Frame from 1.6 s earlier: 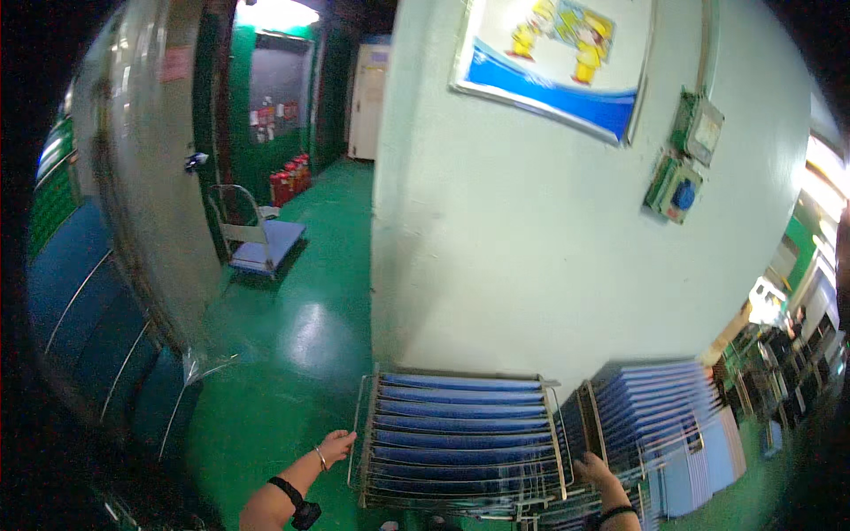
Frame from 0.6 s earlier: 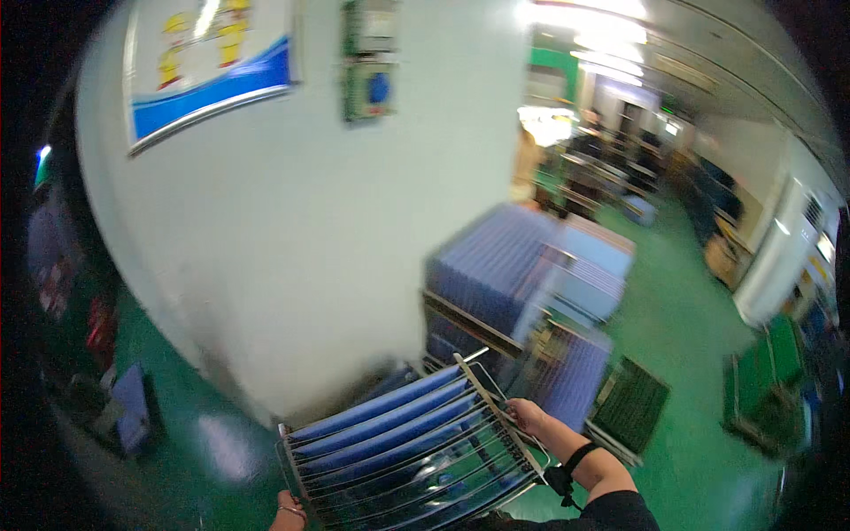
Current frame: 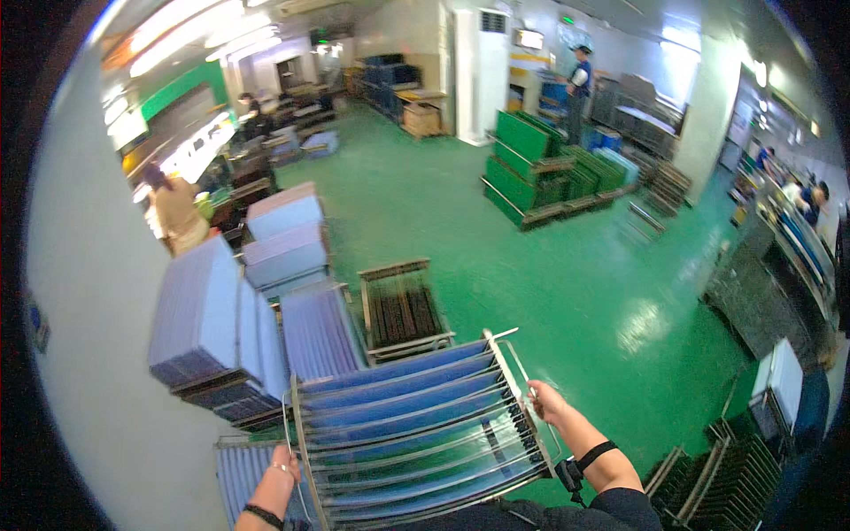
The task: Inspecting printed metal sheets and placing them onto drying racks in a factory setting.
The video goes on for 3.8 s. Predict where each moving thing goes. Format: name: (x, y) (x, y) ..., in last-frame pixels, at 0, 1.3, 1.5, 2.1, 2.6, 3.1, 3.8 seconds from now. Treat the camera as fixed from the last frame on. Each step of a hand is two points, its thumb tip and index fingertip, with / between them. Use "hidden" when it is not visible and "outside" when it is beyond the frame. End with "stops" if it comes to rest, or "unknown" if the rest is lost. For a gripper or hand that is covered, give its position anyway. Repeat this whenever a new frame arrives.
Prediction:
metal rack of blue sheets: (414, 431) (526, 212) (478, 196) (411, 153) (382, 135) (370, 119) (353, 110)
left hand: (287, 446)/(289, 452) (455, 209)/(457, 209) (389, 228)/(388, 229) (352, 176)/(352, 174) (338, 156)/(339, 154) (334, 134)/(335, 132) (326, 124)/(327, 123)
right hand: (531, 380)/(531, 394) (595, 201)/(594, 213) (535, 161)/(535, 173) (447, 129)/(450, 136) (413, 114)/(417, 120) (397, 104)/(400, 109) (377, 96)/(378, 99)

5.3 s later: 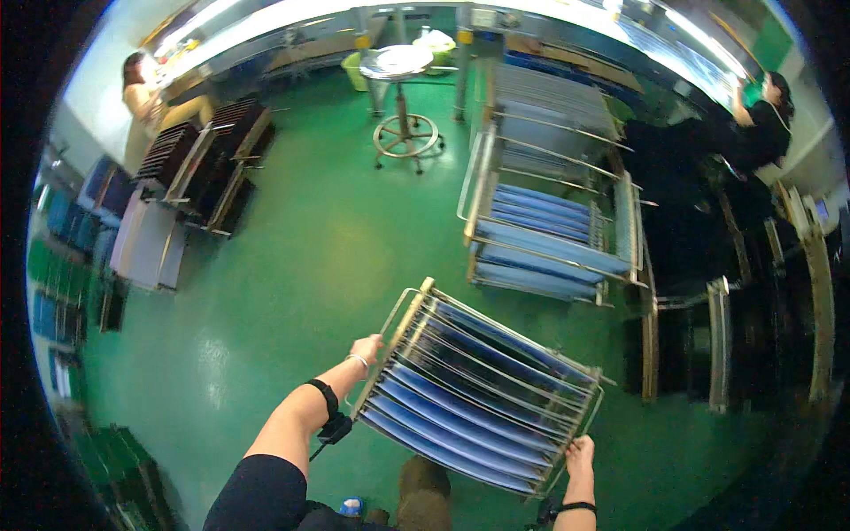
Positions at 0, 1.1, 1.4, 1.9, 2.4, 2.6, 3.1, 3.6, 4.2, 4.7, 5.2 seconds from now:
left hand: (380, 334)/(383, 342) (152, 464)/(156, 461) (130, 476)/(134, 474) (126, 489)/(129, 489) (89, 437)/(92, 436) (84, 434)/(87, 434) unknown
right hand: (579, 438)/(582, 443) (296, 355)/(300, 344) (198, 339)/(199, 333) (96, 364)/(98, 360) (110, 343)/(112, 342) (97, 345)/(101, 344) (72, 361)/(74, 358) (87, 348)/(88, 346) (63, 325)/(66, 323) (66, 295)/(68, 293) (67, 263)/(70, 261)

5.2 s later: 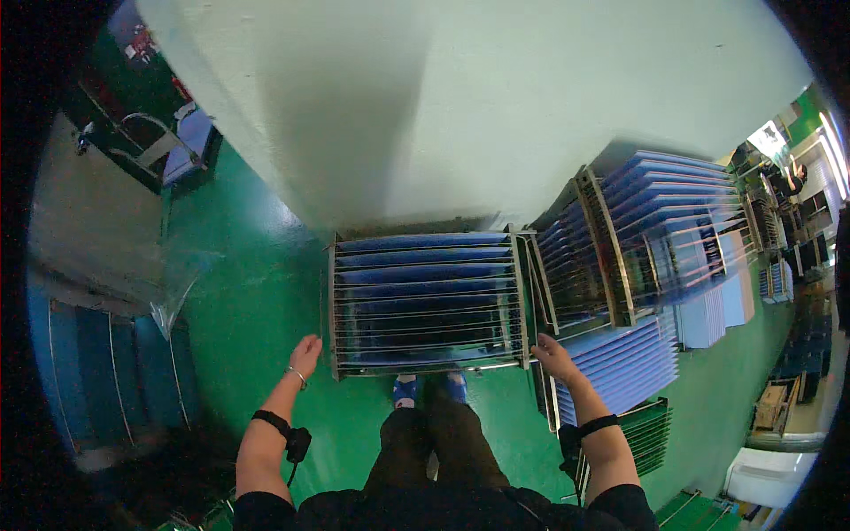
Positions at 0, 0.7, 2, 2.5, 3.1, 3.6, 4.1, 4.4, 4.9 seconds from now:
metal rack of blue sheets: (428, 303) (429, 315) (585, 456) (629, 506) (703, 444) (743, 391) (759, 353) (770, 340) (784, 325)
left hand: (321, 342)/(317, 338) (306, 306)/(316, 316) (618, 364)/(615, 367) (657, 447)/(652, 452) (700, 380)/(700, 381) (738, 336)/(739, 336) (743, 304)/(744, 305) (757, 293)/(758, 293) (776, 286)/(776, 286)
right hand: (535, 349)/(541, 338) (534, 313)/(533, 318) (562, 530)/(550, 527) outside (693, 500)/(690, 502) (743, 427)/(742, 430) (767, 381)/(767, 384) (775, 370)/(775, 374) (785, 359)/(784, 361)

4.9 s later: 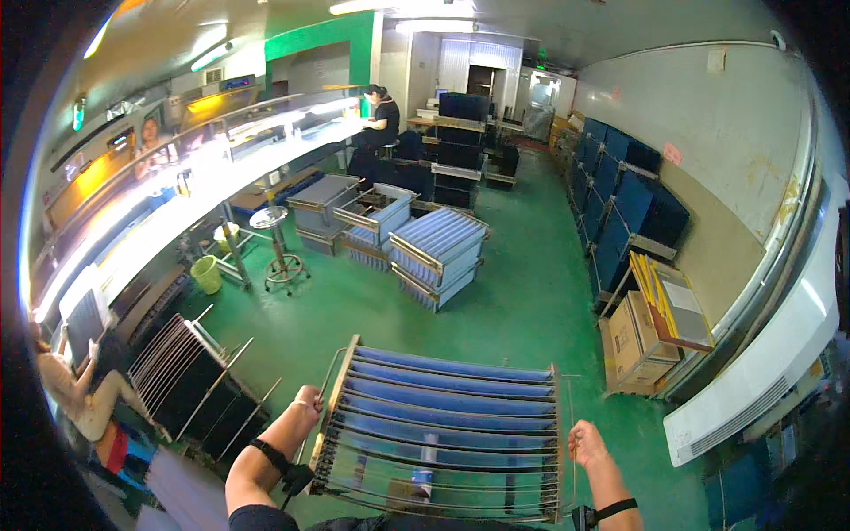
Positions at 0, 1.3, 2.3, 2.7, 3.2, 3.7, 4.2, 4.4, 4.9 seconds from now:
metal rack of blue sheets: (441, 431) (460, 207) (426, 230) (426, 230) hidden hidden hidden hidden hidden
left hand: (319, 393)/(319, 395) (390, 219)/(393, 225) (395, 251)/(398, 255) (397, 310)/(399, 311) (431, 514)/(424, 517) outside unknown
right hand: (574, 436)/(575, 443) (519, 205)/(521, 209) (479, 209)/(479, 214) (461, 198)/(461, 199) (354, 248)/(347, 249) outside unknown

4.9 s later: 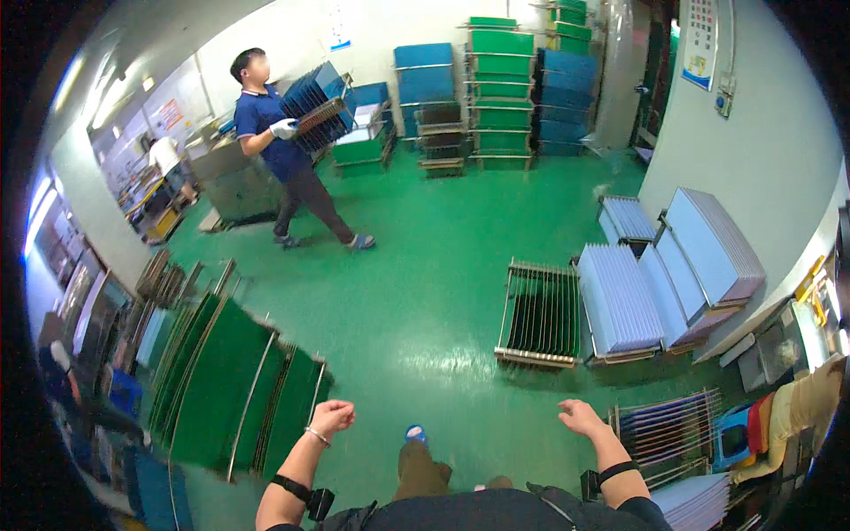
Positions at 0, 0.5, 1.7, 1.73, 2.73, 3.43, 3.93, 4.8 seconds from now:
metal rack of blue sheets: (627, 220) (627, 220) (627, 220) (627, 220) (627, 220) (617, 219) (634, 222) (614, 266)
left hand: (352, 407)/(352, 407) (375, 263)/(376, 264) (512, 142)/(511, 144) (519, 143)/(519, 146) (590, 175)/(588, 176) (604, 196)/(605, 198) (626, 193)/(626, 191) (663, 268)/(664, 264)
right hand: (562, 418)/(563, 407) (541, 352)/(548, 347) (551, 207)/(557, 212) (555, 208)/(561, 214) (619, 219)/(622, 225) (638, 242)/(635, 242) (648, 235)/(646, 238) (571, 245)/(569, 248)

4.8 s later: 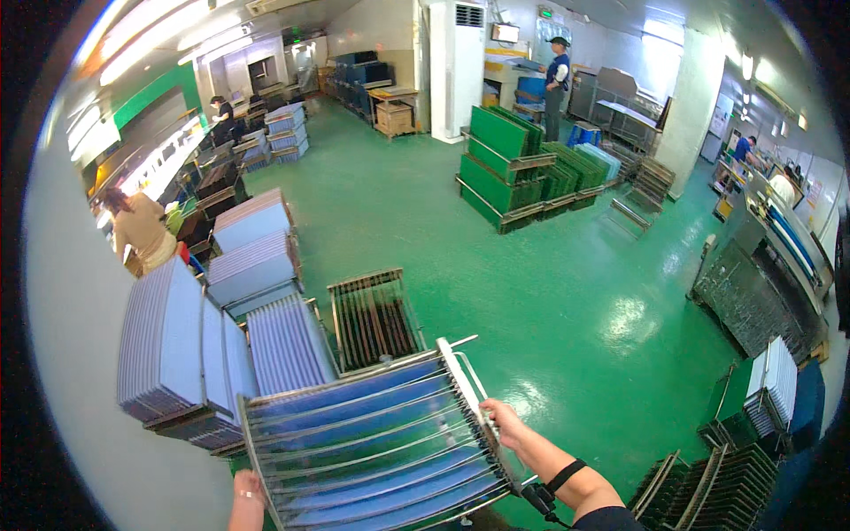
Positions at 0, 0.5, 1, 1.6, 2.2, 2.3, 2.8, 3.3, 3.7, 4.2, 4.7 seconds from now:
metal rack of blue sheets: (372, 445) (566, 317) (559, 236) (459, 174) (387, 129) (378, 125) (341, 121) (310, 117) (290, 116) (264, 120) (244, 120)
left hand: (255, 468)/(251, 473) (465, 299)/(464, 302) (483, 235)/(484, 237) (388, 215)/(389, 218) (341, 163)/(340, 163) (338, 153)/(337, 151) (306, 145)/(306, 146) (279, 136)/(281, 137) (262, 135)/(263, 136) (241, 141)/(243, 142) (225, 136)/(228, 136)
right hand: (488, 403)/(489, 408) (667, 310)/(667, 315) (647, 244)/(648, 248) (513, 146)/(516, 152) (413, 115)/(415, 119) (403, 114)/(405, 117) (369, 108)/(372, 112) (334, 106)/(336, 109) (311, 106)/(313, 109) (275, 112)/(276, 113) (252, 116)/(254, 116)

